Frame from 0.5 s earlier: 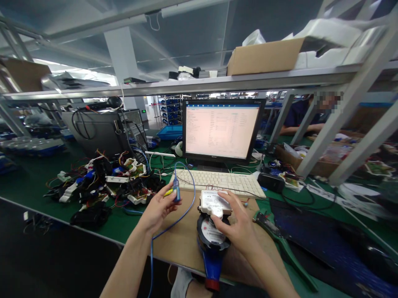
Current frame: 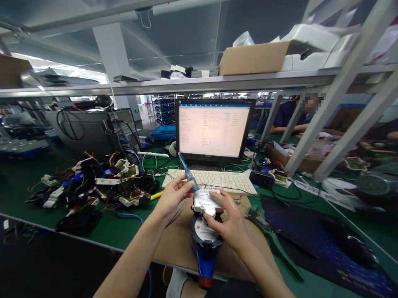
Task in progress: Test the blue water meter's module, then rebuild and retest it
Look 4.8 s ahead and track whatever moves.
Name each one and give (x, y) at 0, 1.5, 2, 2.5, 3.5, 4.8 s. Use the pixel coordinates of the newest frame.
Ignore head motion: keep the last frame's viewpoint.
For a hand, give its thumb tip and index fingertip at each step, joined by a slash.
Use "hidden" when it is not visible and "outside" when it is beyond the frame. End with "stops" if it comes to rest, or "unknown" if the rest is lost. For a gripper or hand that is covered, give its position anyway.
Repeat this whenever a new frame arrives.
blue test cable with connector: (192, 181) (201, 187) stops
black computer mouse: (356, 248) (342, 227) (340, 230) stops
left hand: (195, 184)/(193, 176) (201, 192)/(201, 184) stops
right hand: (208, 215)/(210, 195) (329, 223)/(335, 213) (330, 229)/(330, 219) stops

